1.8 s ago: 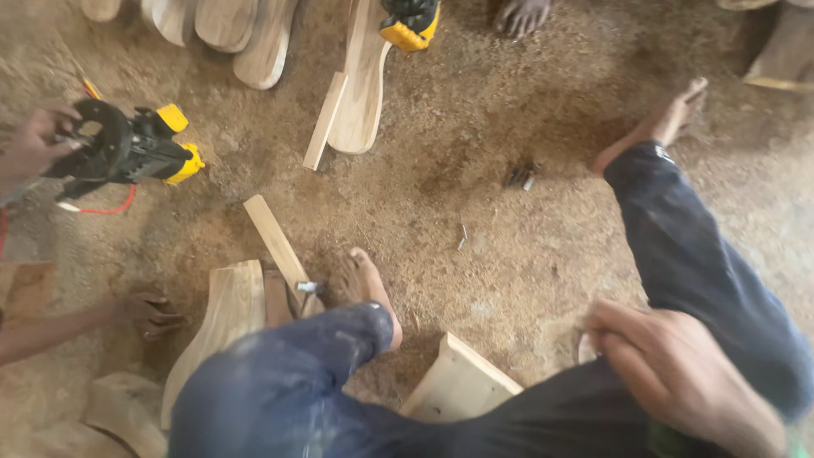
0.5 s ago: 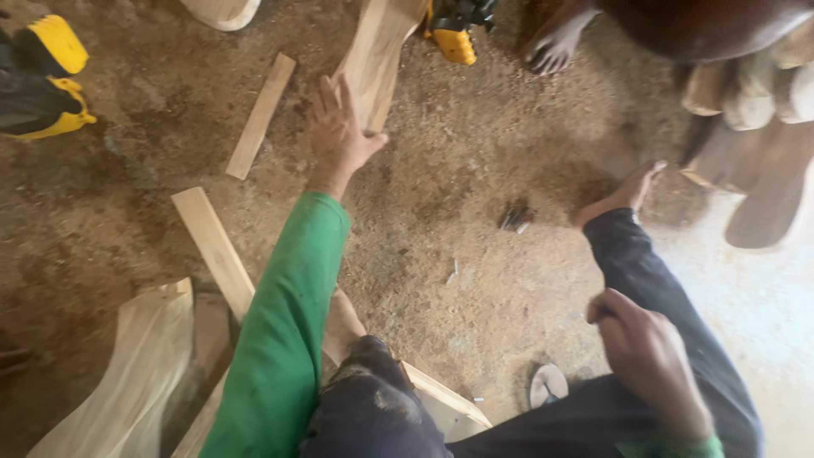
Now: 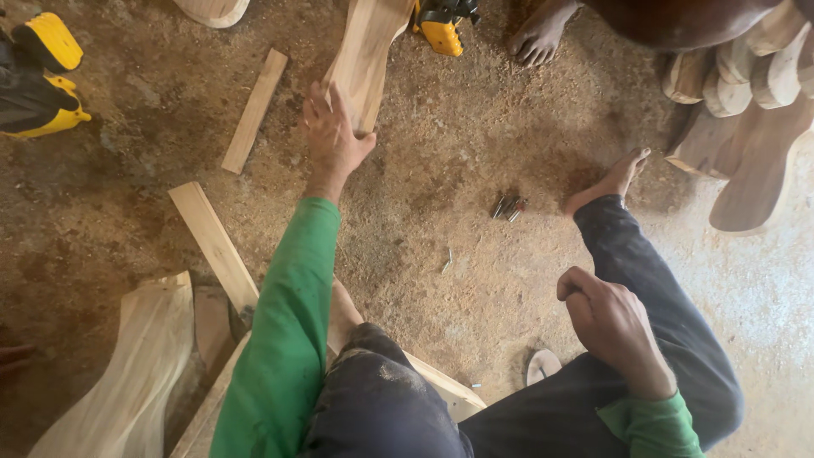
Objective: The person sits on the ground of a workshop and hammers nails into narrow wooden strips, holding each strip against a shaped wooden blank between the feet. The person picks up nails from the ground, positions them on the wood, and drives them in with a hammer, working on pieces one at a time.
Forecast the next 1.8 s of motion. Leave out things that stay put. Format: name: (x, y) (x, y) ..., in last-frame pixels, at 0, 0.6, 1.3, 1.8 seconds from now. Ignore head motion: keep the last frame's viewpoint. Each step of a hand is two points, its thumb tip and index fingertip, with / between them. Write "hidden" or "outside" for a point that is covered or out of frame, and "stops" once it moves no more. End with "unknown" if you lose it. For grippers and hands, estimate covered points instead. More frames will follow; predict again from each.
shaped wooden blank with rounded end: (365, 57) (365, 100) (377, 175) (370, 188)
short narrow wooden strip: (254, 111) (254, 111) (254, 111) (295, 168)
left hand: (377, 136)/(326, 72) (375, 184)/(324, 145) (277, 148)/(225, 116) (300, 202)/(287, 192)
right hand: (577, 294)/(565, 292) (568, 308)/(558, 307) (381, 277)/(417, 237) (367, 263)/(409, 216)

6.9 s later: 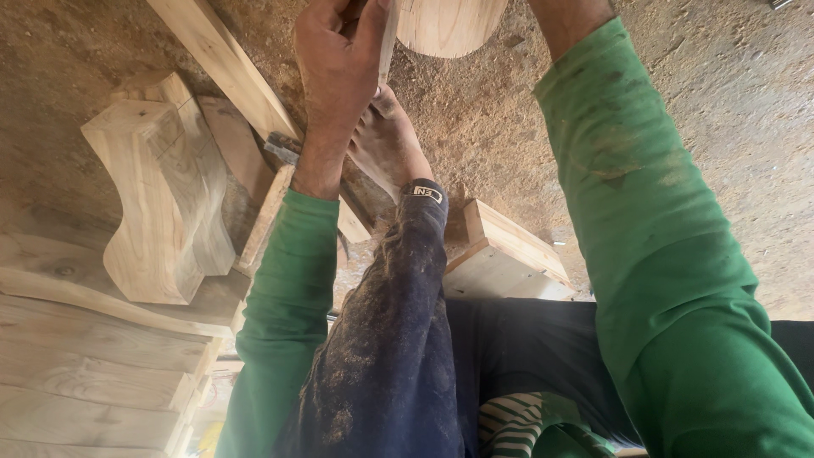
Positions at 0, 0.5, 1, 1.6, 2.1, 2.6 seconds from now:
short narrow wooden strip: (388, 36) (388, 38) (393, 10) outside outside outside
left hand: outside/(380, 4) outside/(363, 18) outside outside stops

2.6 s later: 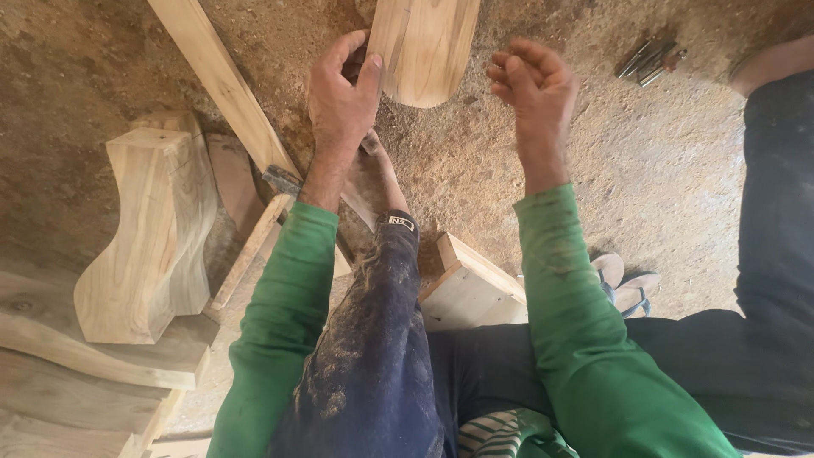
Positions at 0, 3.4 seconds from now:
left hand: (382, 45)/(372, 19) (394, 138)/(396, 156)

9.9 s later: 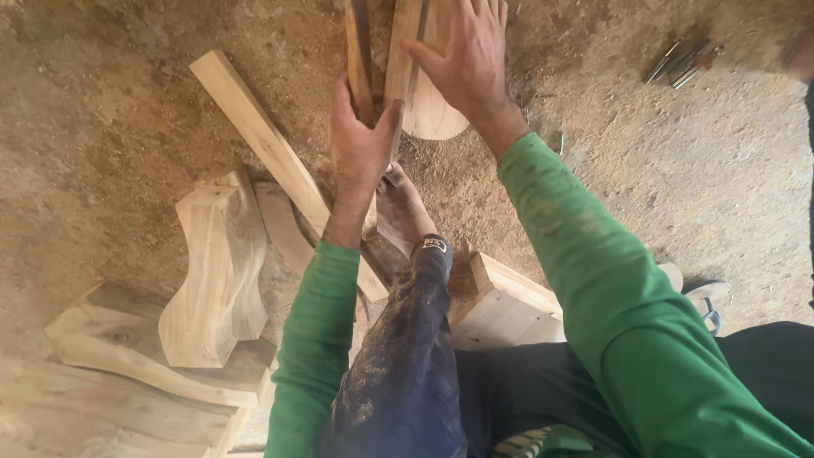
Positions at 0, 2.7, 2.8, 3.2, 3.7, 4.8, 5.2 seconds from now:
short narrow wooden strip: (404, 48) (396, 95) (396, 98) (393, 103) (398, 87) (442, 45) (465, 53)
hammer with wooden handle: (361, 83) (356, 123) (358, 125) (355, 132) (348, 131) (337, 134) (361, 99)
left hand: (406, 96)/(359, 65) (395, 133)/(350, 102) (399, 136)/(354, 105) (391, 133)/(355, 104) (386, 148)/(349, 123) (355, 159)/(343, 146) (371, 128)/(341, 89)

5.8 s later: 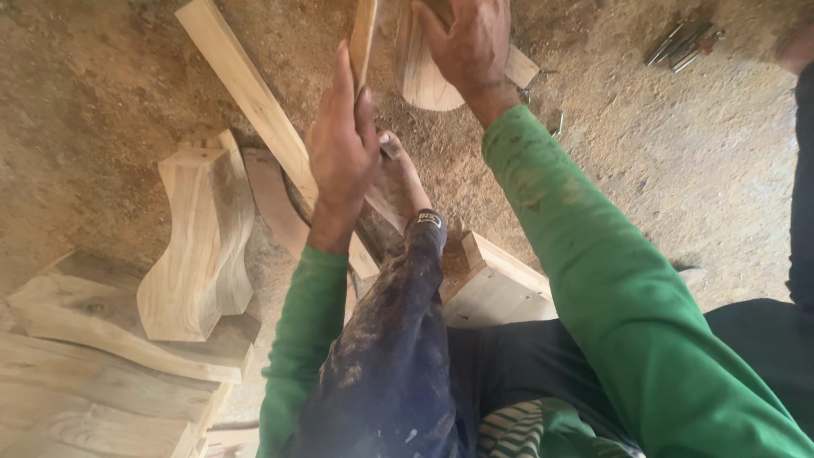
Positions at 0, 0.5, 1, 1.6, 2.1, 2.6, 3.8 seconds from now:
short narrow wooden strip: (467, 24) (468, 22) (467, 26) (458, 14) (458, 12) (462, 29) (470, 74)
hammer with wooden handle: (360, 66) (358, 78) (355, 89) (362, 74) (357, 71) (334, 123) (350, 121)
left hand: (370, 95)/(340, 51) (362, 110)/(333, 73) (355, 82)/(343, 50) (368, 90)/(356, 58) (368, 83)/(356, 49) (352, 126)/(344, 121) (364, 139)/(349, 119)

